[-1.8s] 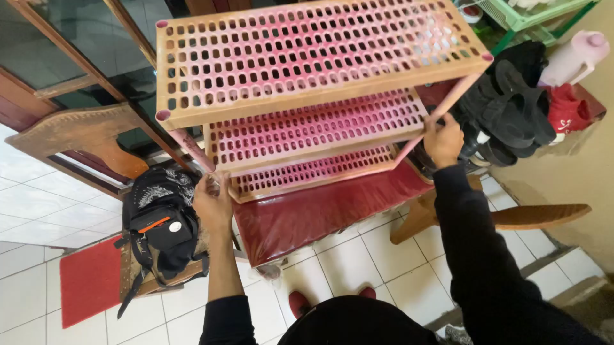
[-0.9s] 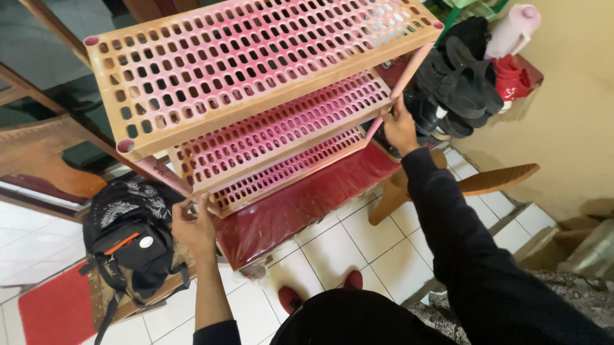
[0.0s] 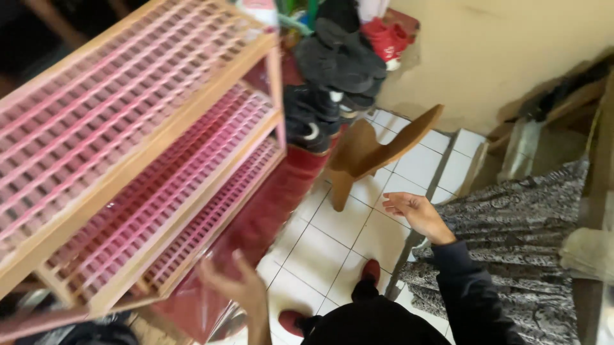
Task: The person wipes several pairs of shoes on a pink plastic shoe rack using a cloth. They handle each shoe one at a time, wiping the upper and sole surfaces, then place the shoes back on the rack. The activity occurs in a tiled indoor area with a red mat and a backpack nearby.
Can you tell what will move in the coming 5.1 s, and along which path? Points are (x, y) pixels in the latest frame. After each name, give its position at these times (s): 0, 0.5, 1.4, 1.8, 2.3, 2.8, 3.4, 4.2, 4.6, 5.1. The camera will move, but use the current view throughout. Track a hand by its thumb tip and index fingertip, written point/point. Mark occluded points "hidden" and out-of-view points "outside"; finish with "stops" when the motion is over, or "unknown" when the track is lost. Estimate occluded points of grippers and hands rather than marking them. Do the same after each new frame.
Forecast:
pink plastic shoe rack: (144, 163) (144, 163) (144, 163) (144, 163) (144, 163) (144, 163) (144, 163) (144, 163) (175, 141) (163, 136)
grey-beige cloth: (587, 253) (587, 253) outside (430, 163) (371, 193) (382, 146) (434, 76) (350, 143) (288, 149) (283, 136)
black sandal: (331, 67) (331, 67) (331, 67) (331, 67) (331, 67) (331, 67) (332, 64) (291, 228) (238, 284) (225, 269)
left hand: (238, 252)/(203, 256) (422, 165)/(418, 164) (425, 143)/(421, 140) (400, 171)/(391, 154) (377, 201)/(373, 190) (375, 126)/(355, 112) (340, 52)/(331, 41) (296, 210)/(262, 202) (221, 269)/(152, 320) (212, 257)/(164, 269)
right hand: (394, 201)/(385, 198) (574, 216)/(608, 208) outside (463, 159)/(451, 148) (395, 193)/(375, 153) (384, 137)/(371, 135) (439, 63)/(420, 69) (329, 124)/(332, 104) (277, 119)/(280, 100) (269, 107)/(264, 98)

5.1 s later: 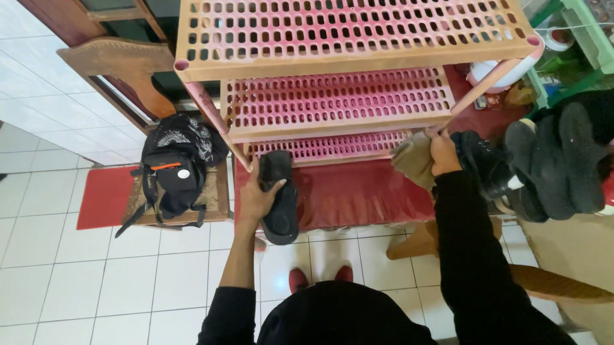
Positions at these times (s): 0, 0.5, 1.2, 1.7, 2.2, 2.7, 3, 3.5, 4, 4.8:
pink plastic shoe rack: (341, 77) (342, 97) stops
grey-beige cloth: (413, 160) (392, 205) (339, 179) (357, 178) (378, 164) (367, 178) (397, 187) (374, 189) (355, 213) (323, 199)
black sandal: (278, 196) (337, 202) (333, 200) (332, 202) (335, 199) (332, 200) (336, 192) (331, 202) (338, 199) (342, 201)
left hand: (284, 181)/(254, 156) (337, 199)/(339, 190) (339, 222)/(328, 202) (342, 224)/(330, 202) (348, 228)/(329, 200) (338, 220)/(329, 199) (334, 210)/(321, 189) (320, 225)/(315, 209) (320, 223)/(315, 209) (315, 243)/(317, 222)
right hand: (428, 130)/(431, 120) (400, 193)/(390, 190) (336, 198)/(329, 187) (362, 203)/(358, 186) (368, 180)/(371, 169) (373, 198)/(372, 187) (414, 178)/(411, 177) (363, 204)/(367, 186) (349, 220)/(358, 203) (319, 216)/(323, 200)

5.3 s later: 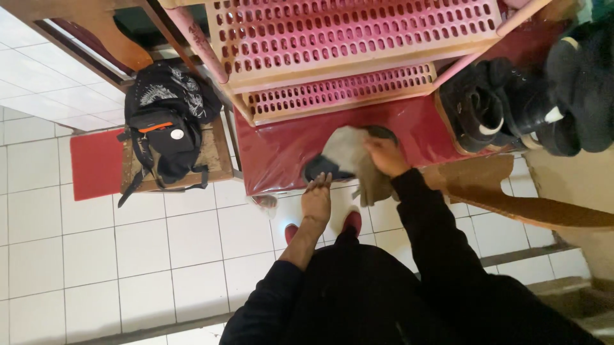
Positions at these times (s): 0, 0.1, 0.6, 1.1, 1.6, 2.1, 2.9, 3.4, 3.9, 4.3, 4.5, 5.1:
grey-beige cloth: (355, 158) (389, 141) (376, 163) (355, 185) (365, 195) (389, 179) (382, 161) (364, 166) (412, 165) (526, 160) (559, 135) (597, 131)
black sandal: (345, 155) (347, 155) (347, 152) (351, 152) (349, 151) (350, 155) (276, 124) (270, 109) (288, 97) stops
black sandal: (595, 94) (595, 94) (595, 94) (595, 94) (595, 94) (595, 94) (595, 94) (595, 94) (595, 94) (595, 94) outside outside
left hand: (325, 190)/(328, 174) (325, 188)/(329, 172) (323, 188)/(327, 173) (323, 186)/(327, 171) (324, 185)/(327, 172) (356, 173)/(352, 166) (295, 104)/(288, 103) (289, 86)/(285, 85) (399, 152)/(388, 155) (488, 129)/(476, 137) (530, 120)/(518, 123) (477, 130)/(470, 140)
right hand: (368, 143)/(365, 144) (391, 138)/(396, 133) (378, 152)/(378, 146) (355, 184)/(352, 178) (367, 172)/(367, 168) (403, 161)/(399, 158) (401, 139)/(386, 135) (383, 143)/(368, 141) (433, 154)/(428, 149) (566, 133)/(561, 131) (603, 107)/(613, 107) outside

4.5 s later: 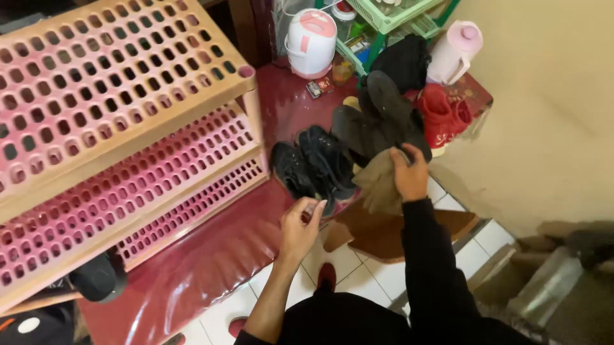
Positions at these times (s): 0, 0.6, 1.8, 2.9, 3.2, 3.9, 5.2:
grey-beige cloth: (380, 182) (389, 182) (252, 238) (245, 245) (249, 239) (243, 241) (193, 241)
black sandal: (398, 115) (372, 113) (198, 266) (206, 266) (203, 265) (200, 265) (232, 261)
left hand: (323, 204)/(319, 207) (295, 222)/(297, 229) (214, 254)/(198, 253) (211, 275)/(181, 271) (214, 276)/(183, 270) (223, 272)/(182, 267) (228, 276)/(204, 259)
right hand: (394, 152)/(404, 146) (405, 146)/(422, 161) (262, 228)/(251, 218) (248, 261)/(241, 258) (238, 263)/(242, 261) (255, 252)/(247, 250) (198, 258)/(186, 240)

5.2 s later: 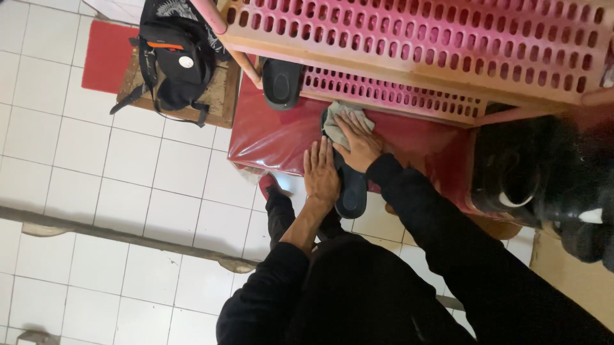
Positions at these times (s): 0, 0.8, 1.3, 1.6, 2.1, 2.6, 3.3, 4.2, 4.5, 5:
grey-beige cloth: (345, 123) (333, 132) (329, 128) (364, 134) (413, 175) (437, 180) (360, 141) (331, 132) stops
left hand: (334, 173)/(327, 143) (336, 170)/(316, 148) (342, 169)/(315, 146) (343, 171)/(317, 146) (335, 162)/(345, 141) (362, 161)/(346, 153) (359, 162)/(352, 155) (359, 167)/(356, 153) (357, 169)/(354, 156) (351, 170)/(348, 164)
right hand: (337, 142)/(339, 117) (320, 150)/(313, 138) (335, 131)/(335, 119) (357, 155)/(359, 142) (420, 170)/(420, 162) (445, 175)/(446, 166) (358, 136)/(364, 133) (311, 141)/(320, 137) (303, 148)/(307, 136) (331, 144)/(332, 140)

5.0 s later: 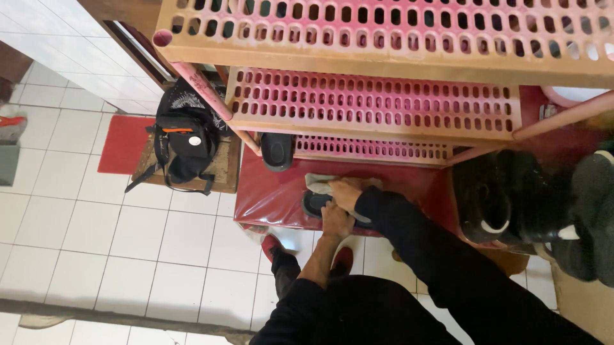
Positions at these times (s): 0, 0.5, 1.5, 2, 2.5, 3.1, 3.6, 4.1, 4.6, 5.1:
grey-beige cloth: (331, 185) (317, 177) (430, 186) (395, 208) (371, 214) (360, 215) (330, 200) (317, 198) (409, 247) (374, 226)
black sandal: (347, 205) (352, 198) (358, 197) (356, 198) (357, 196) (359, 195) (360, 192) (354, 196) (358, 194) (364, 207)
left hand: (354, 214)/(350, 208) (355, 208)/(350, 200) (360, 200)/(354, 198) (357, 196)/(352, 198) (356, 193)/(352, 195) (333, 217)/(326, 201) (311, 226)/(316, 208) (317, 238)/(314, 211) (370, 200)/(359, 199) (364, 200)/(366, 202)
right hand: (332, 191)/(333, 188) (307, 195)/(306, 189) (426, 178)/(430, 169) (376, 227)/(382, 211) (372, 222)/(375, 203) (372, 210)/(368, 205) (336, 197)/(347, 184) (321, 211)/(323, 205) (428, 243)/(437, 233) (380, 245)/(380, 228)

